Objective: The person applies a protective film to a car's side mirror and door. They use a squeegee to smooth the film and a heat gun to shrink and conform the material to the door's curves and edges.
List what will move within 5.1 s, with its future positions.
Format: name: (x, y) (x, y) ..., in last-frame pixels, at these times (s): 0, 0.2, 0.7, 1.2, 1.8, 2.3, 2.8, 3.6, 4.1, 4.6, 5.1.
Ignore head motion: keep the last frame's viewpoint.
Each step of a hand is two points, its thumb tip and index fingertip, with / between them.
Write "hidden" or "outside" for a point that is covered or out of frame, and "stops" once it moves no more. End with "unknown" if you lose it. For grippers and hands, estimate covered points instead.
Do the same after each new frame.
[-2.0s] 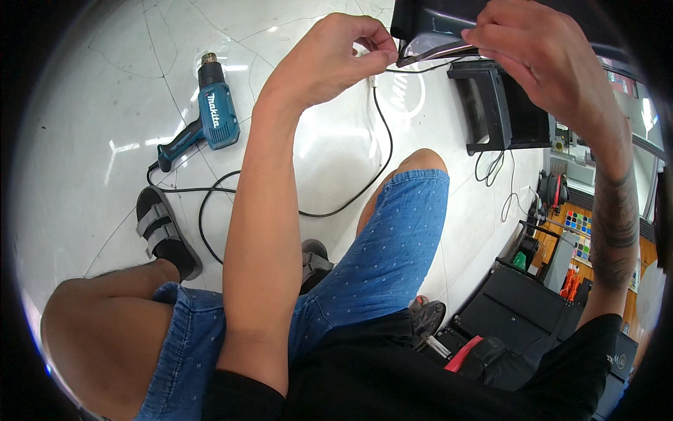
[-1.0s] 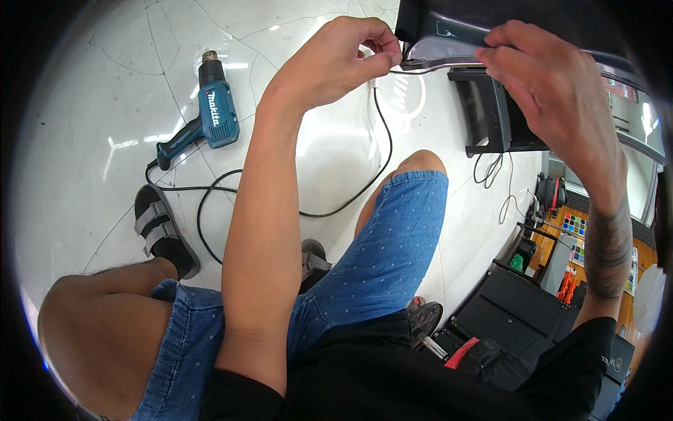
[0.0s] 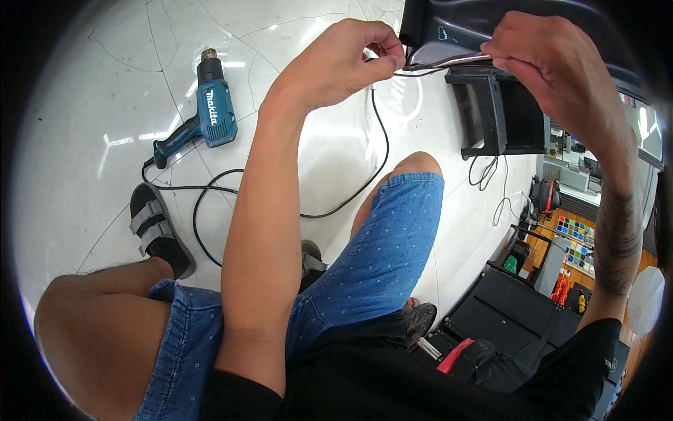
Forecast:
teal Makita heat gun: (213, 109) (213, 109) (213, 109) (213, 109) (213, 109) (213, 109) (213, 109) (210, 34) hidden outside outside
slim silver utility knife: (463, 59) (464, 58) (481, 45) (506, 40) (507, 44) (429, 185) (393, 381) hidden hidden hidden hidden
left hand: (401, 63)/(395, 59) (402, 64)/(395, 59) (394, 56)/(390, 53) (394, 74)/(390, 62) (351, 46)/(354, 46) (266, 121)/(260, 127) (161, 107)/(152, 97) (187, 67)/(174, 58) unknown
right hand: (508, 62)/(500, 52) (508, 61)/(500, 49) (519, 60)/(514, 50) (542, 66)/(538, 59) (534, 51)/(527, 45) (452, 197)/(459, 191) (427, 375)/(421, 376) (564, 365)/(546, 383) (428, 344)/(413, 331) (342, 197)/(345, 196) (340, 196)/(343, 195)

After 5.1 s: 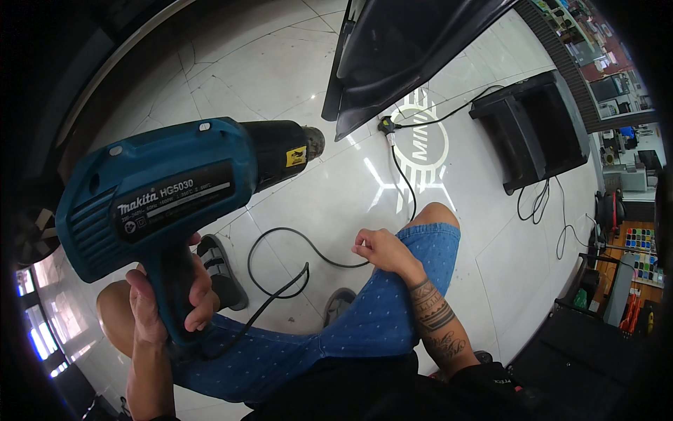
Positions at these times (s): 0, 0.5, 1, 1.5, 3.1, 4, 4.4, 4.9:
teal Makita heat gun: (168, 189) (175, 195) (169, 194) (115, 160) (81, 175) (111, 157) (119, 158) (133, 156)
left hand: (117, 273)/(194, 232) (122, 275)/(199, 235) (119, 274)/(198, 236) (116, 252)/(145, 205) (110, 242)/(133, 211) (120, 225)/(141, 203) (121, 223)/(141, 198) (123, 216)/(140, 185)
right hand: (355, 248)/(361, 247) (356, 246)/(360, 244) (362, 231)/(365, 231) (351, 147)/(358, 141) (352, 135)/(338, 148) (341, 147)/(328, 139) (338, 161)/(324, 145) (327, 176)/(335, 143)

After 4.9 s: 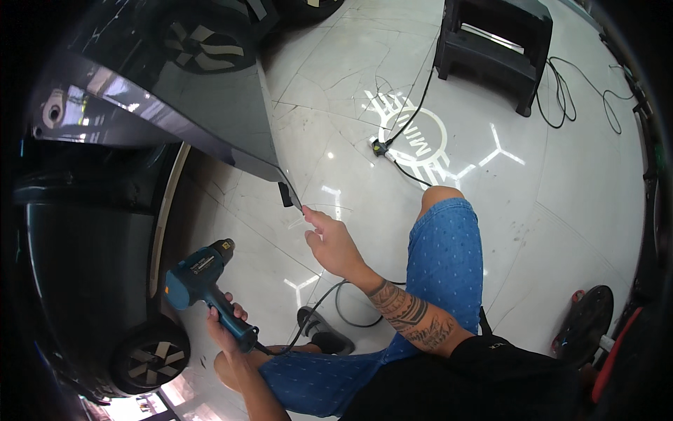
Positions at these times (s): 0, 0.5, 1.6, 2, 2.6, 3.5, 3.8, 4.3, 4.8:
teal Makita heat gun: (200, 276) (217, 261) (227, 264) (232, 260) (253, 257) (366, 244) (366, 231) stops
left hand: (211, 307)/(217, 289) (219, 296)/(226, 281) (220, 295)/(228, 283) (220, 292)/(228, 281) (240, 287)/(247, 281) (352, 275)/(344, 256) (349, 259)/(342, 246) (263, 275)/(262, 276) (213, 330)/(213, 331)
right hand: (309, 232)/(306, 208) (304, 228)/(299, 204) (298, 228)/(288, 214) (297, 234)/(289, 208) (297, 224)/(288, 184) (296, 189)/(292, 194) (304, 189)/(297, 194) (297, 194)/(288, 199) (292, 202)/(290, 207)

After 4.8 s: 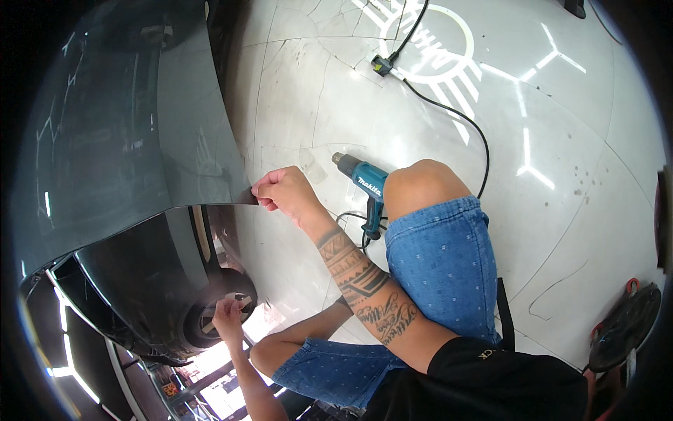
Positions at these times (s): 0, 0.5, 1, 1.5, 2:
left hand: (234, 303)/(235, 303) (238, 319)/(240, 319) (268, 262)/(268, 262) (277, 228)/(279, 225) (287, 213)/(288, 211)
right hand: (255, 189)/(255, 194) (256, 175)/(253, 176) (265, 166)/(262, 172) (282, 152)/(278, 153) (291, 151)/(289, 155)

